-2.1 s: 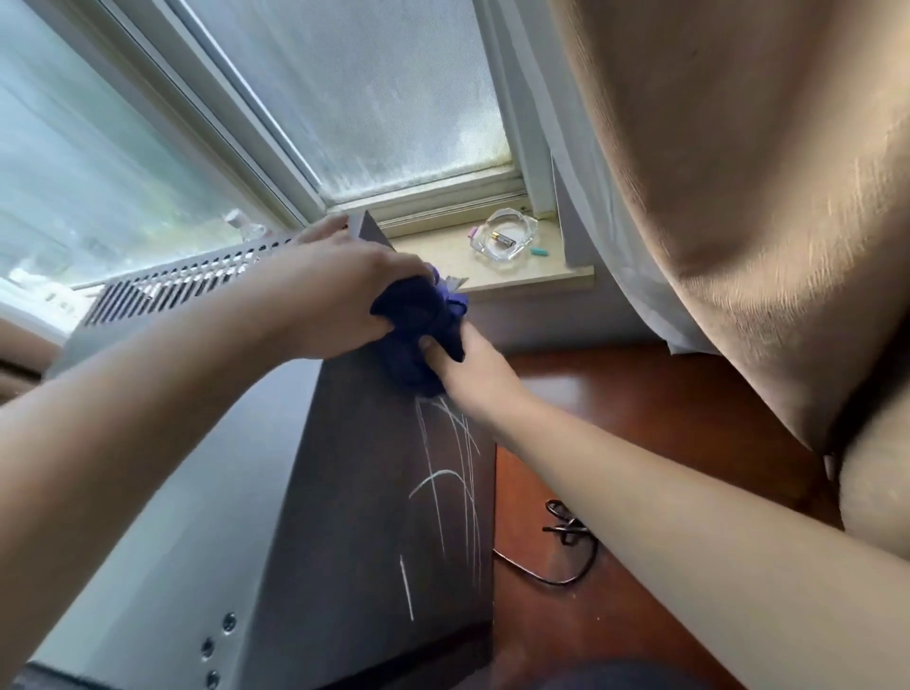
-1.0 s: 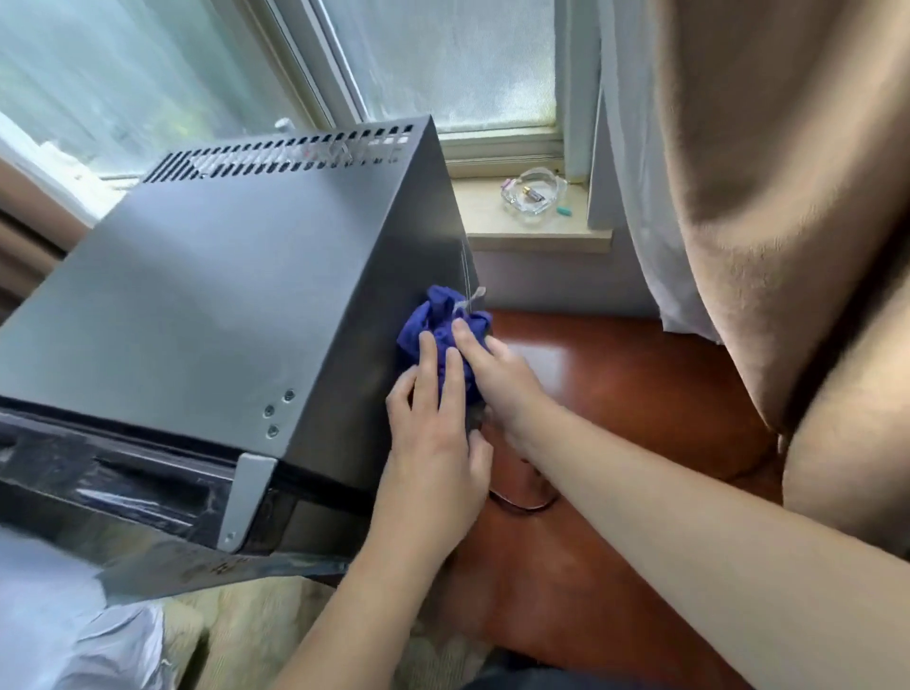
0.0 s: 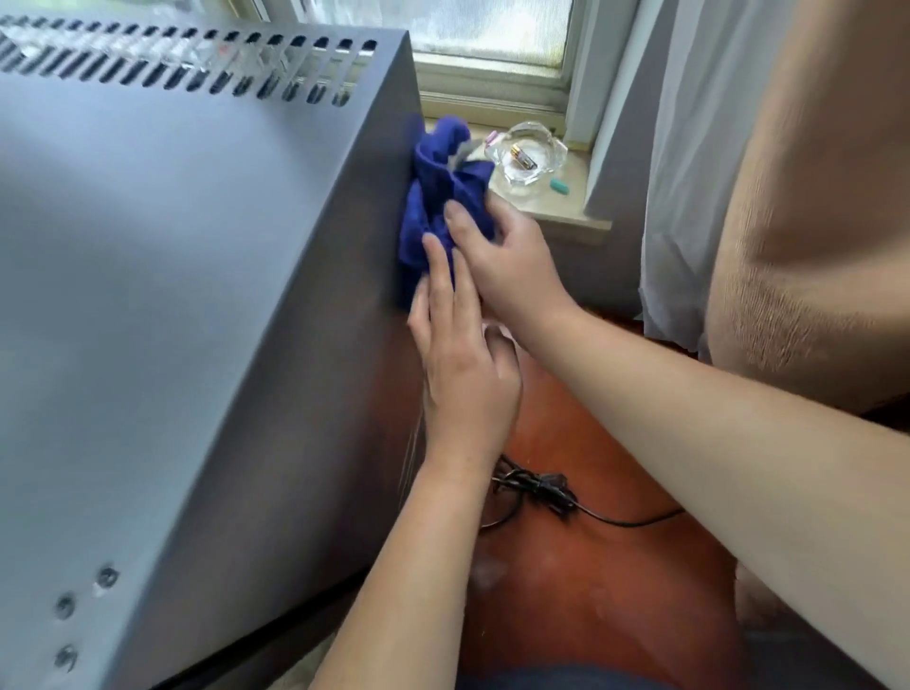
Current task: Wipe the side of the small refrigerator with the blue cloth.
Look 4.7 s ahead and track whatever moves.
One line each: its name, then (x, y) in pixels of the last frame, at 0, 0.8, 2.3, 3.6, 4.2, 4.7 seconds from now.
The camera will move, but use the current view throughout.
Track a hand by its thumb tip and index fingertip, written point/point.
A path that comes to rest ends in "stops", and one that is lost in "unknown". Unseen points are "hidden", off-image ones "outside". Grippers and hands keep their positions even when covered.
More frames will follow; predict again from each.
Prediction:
blue cloth: (442, 199) (461, 290) (408, 520) (432, 391) (423, 498) (393, 325)
left hand: (482, 335)/(447, 253) (481, 382)/(459, 317) (446, 617)/(415, 543) (450, 492)/(426, 424) (433, 586)/(417, 518) (441, 473)/(380, 374)
right hand: (445, 206)/(438, 216) (463, 303)/(456, 306) (414, 513)/(400, 528) (438, 393)/(426, 392) (430, 489)/(414, 498) (398, 302)/(393, 300)

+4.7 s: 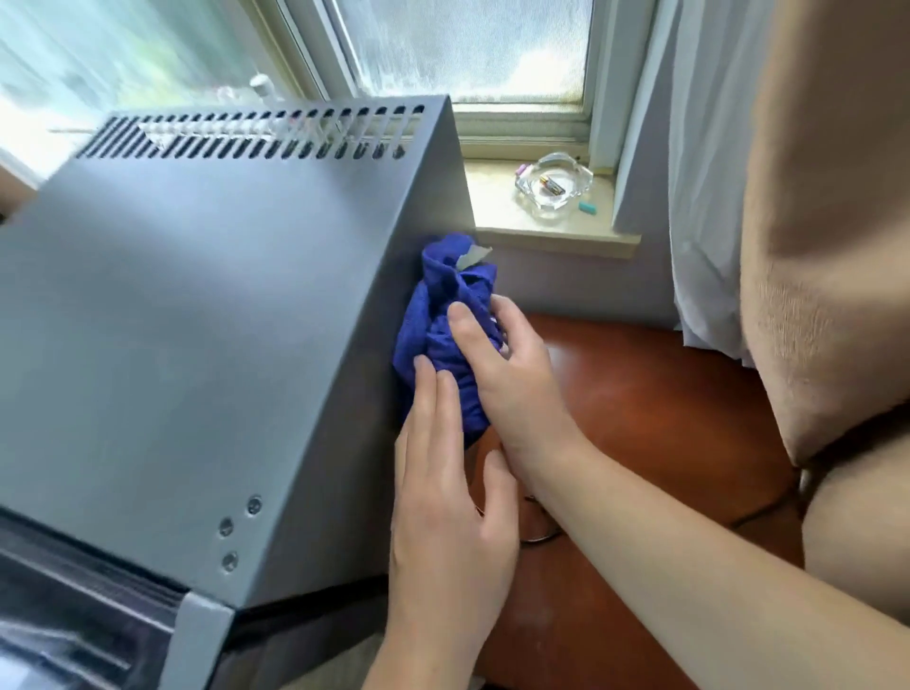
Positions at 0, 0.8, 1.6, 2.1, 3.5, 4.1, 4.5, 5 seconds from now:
blue cloth: (446, 327) (396, 511) (438, 596) (449, 596) (485, 439) (489, 456) (503, 383) (487, 412)
left hand: (492, 454)/(439, 366) (479, 687)/(394, 592) (479, 689)/(455, 620) (474, 654)/(454, 632) (503, 482)/(498, 463) (512, 492)/(522, 482) (537, 396)/(523, 383) (521, 461)/(518, 435)
right hand: (450, 308)/(445, 308) (384, 530)/(387, 501) (433, 618)/(424, 590) (451, 607)/(446, 581) (501, 444)/(506, 412) (507, 469)/(504, 433) (517, 379)/(517, 343) (507, 428)/(487, 404)

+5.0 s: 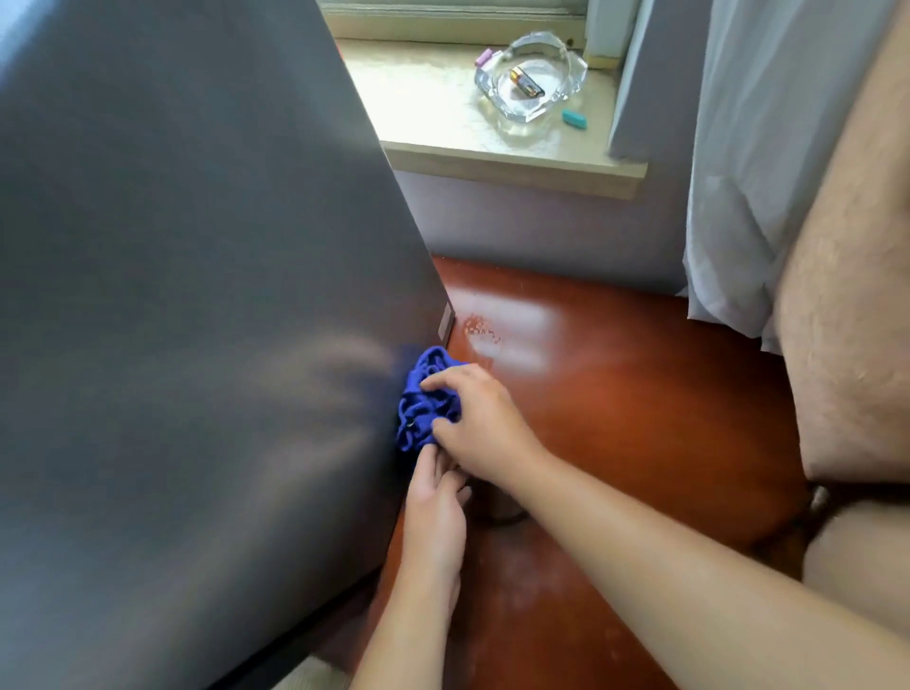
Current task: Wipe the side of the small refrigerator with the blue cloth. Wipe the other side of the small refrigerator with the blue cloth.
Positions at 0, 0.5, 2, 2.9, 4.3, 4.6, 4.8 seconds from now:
blue cloth: (428, 398) (460, 586) (460, 586) (460, 586) outside outside outside
left hand: (459, 471)/(460, 433) (502, 688)/(509, 641) outside outside outside outside outside
right hand: (445, 426)/(423, 392) (503, 686)/(489, 628) outside outside outside outside outside

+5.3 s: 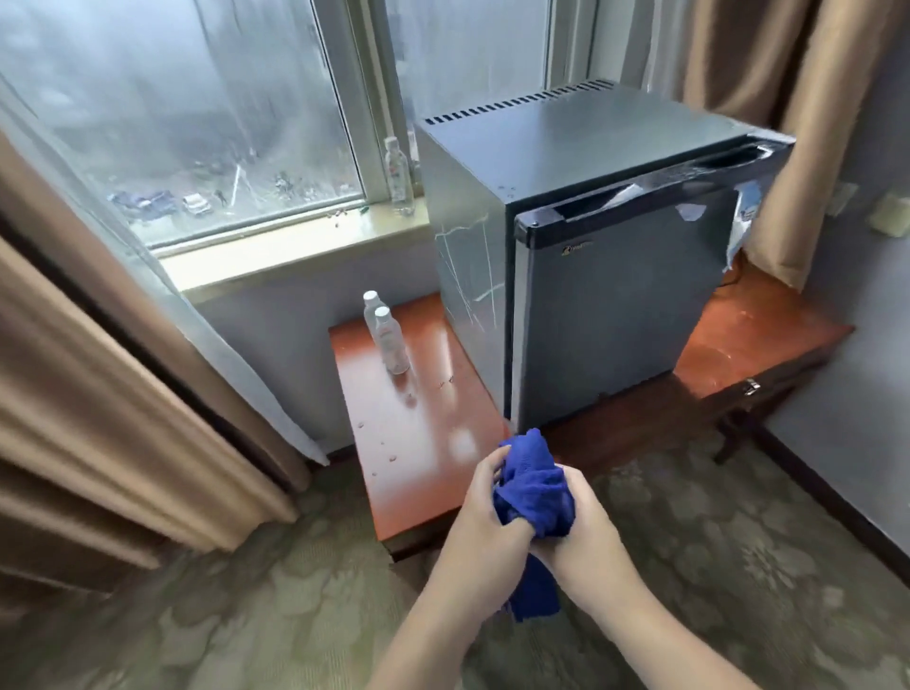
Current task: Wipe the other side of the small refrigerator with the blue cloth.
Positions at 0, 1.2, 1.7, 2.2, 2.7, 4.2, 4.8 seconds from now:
blue cloth: (532, 501) (506, 277) (514, 274) (501, 302) (497, 305) (450, 224) (497, 306)
left hand: (522, 523)/(521, 449) (457, 269)/(482, 205) (469, 252)/(494, 199) (459, 274)/(489, 232) (461, 277)/(486, 239) (414, 192)/(424, 180) (458, 274)/(476, 261)
right hand: (511, 543)/(526, 478) (491, 264)/(493, 238) (493, 250)/(498, 227) (483, 295)/(494, 257) (485, 301)/(488, 264) (445, 220)/(440, 187) (482, 294)/(491, 269)

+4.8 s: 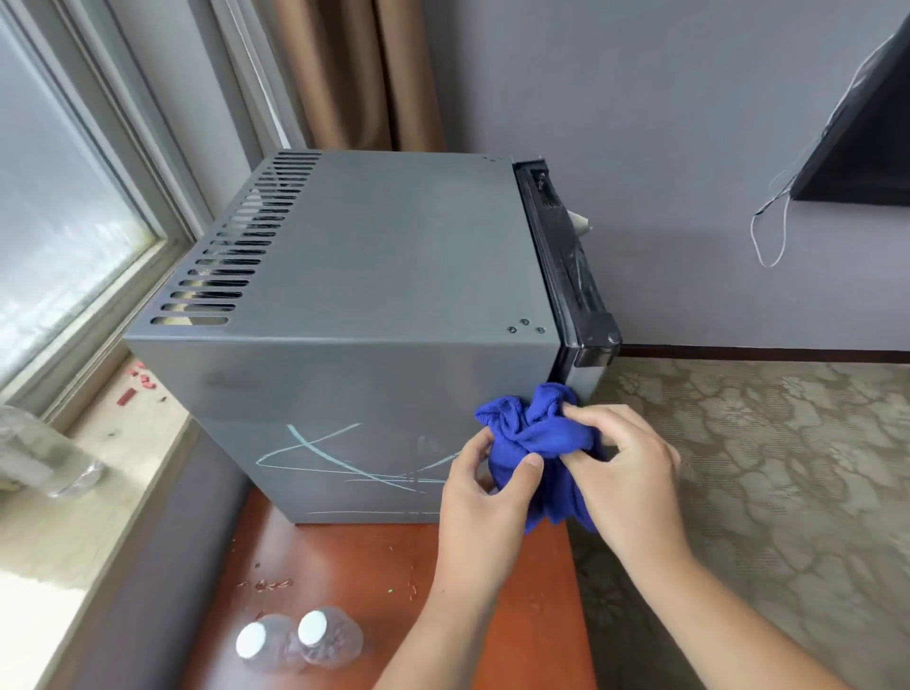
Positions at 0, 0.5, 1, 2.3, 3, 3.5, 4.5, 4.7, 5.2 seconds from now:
blue cloth: (540, 444) (344, 440) (195, 456) (527, 443) (517, 506) (476, 494) (315, 498) (410, 498) (475, 500)
left hand: (537, 459)/(519, 427) (338, 455)/(335, 429) (198, 458)/(192, 432) (516, 449)/(507, 416) (510, 522)/(515, 511) (463, 493)/(459, 480) (297, 518)/(302, 501) (396, 504)/(394, 495) (465, 502)/(461, 492)
right hand: (559, 449)/(556, 418) (369, 459)/(354, 405) (219, 503)/(208, 433) (552, 482)/(552, 429) (520, 523)/(512, 505) (492, 518)/(489, 472) (309, 527)/(325, 468) (411, 527)/(425, 476) (484, 501)/(481, 475)

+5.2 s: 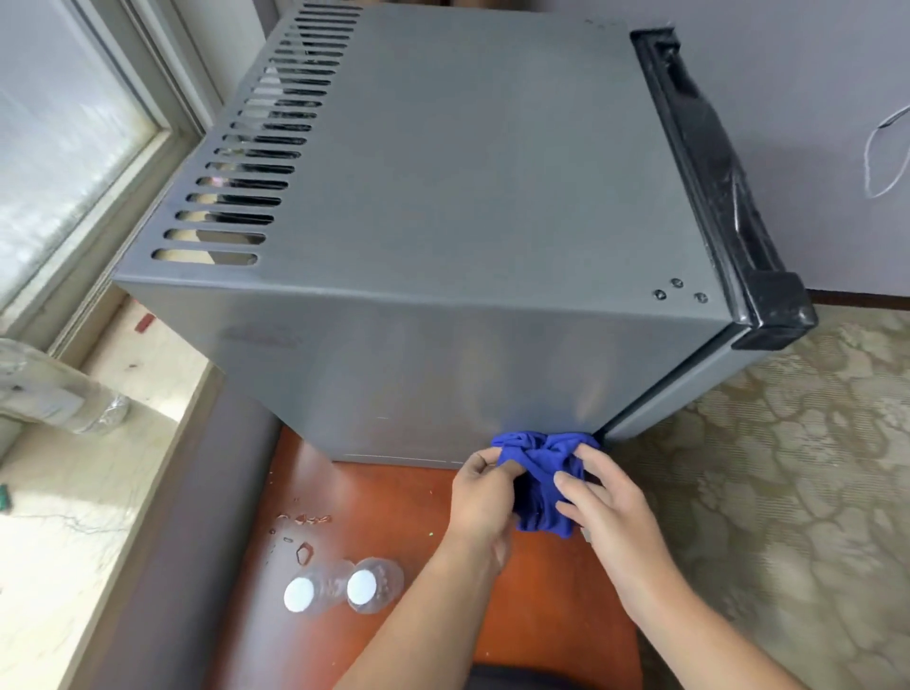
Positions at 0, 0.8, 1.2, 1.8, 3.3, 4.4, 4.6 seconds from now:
blue cloth: (543, 474) (305, 461) (384, 472) (579, 484) (430, 471) (581, 495) (531, 490)
left hand: (527, 471)/(522, 458) (287, 477)/(303, 458) (360, 478)/(374, 463) (555, 493)/(566, 484) (407, 488)/(410, 473) (537, 501)/(541, 486) (487, 496)/(485, 474)
right hand: (556, 479)/(556, 450) (295, 485)/(318, 439) (366, 487)/(384, 452) (573, 492)/(588, 460) (444, 497)/(461, 453) (556, 522)/(566, 487) (510, 512)/(518, 476)

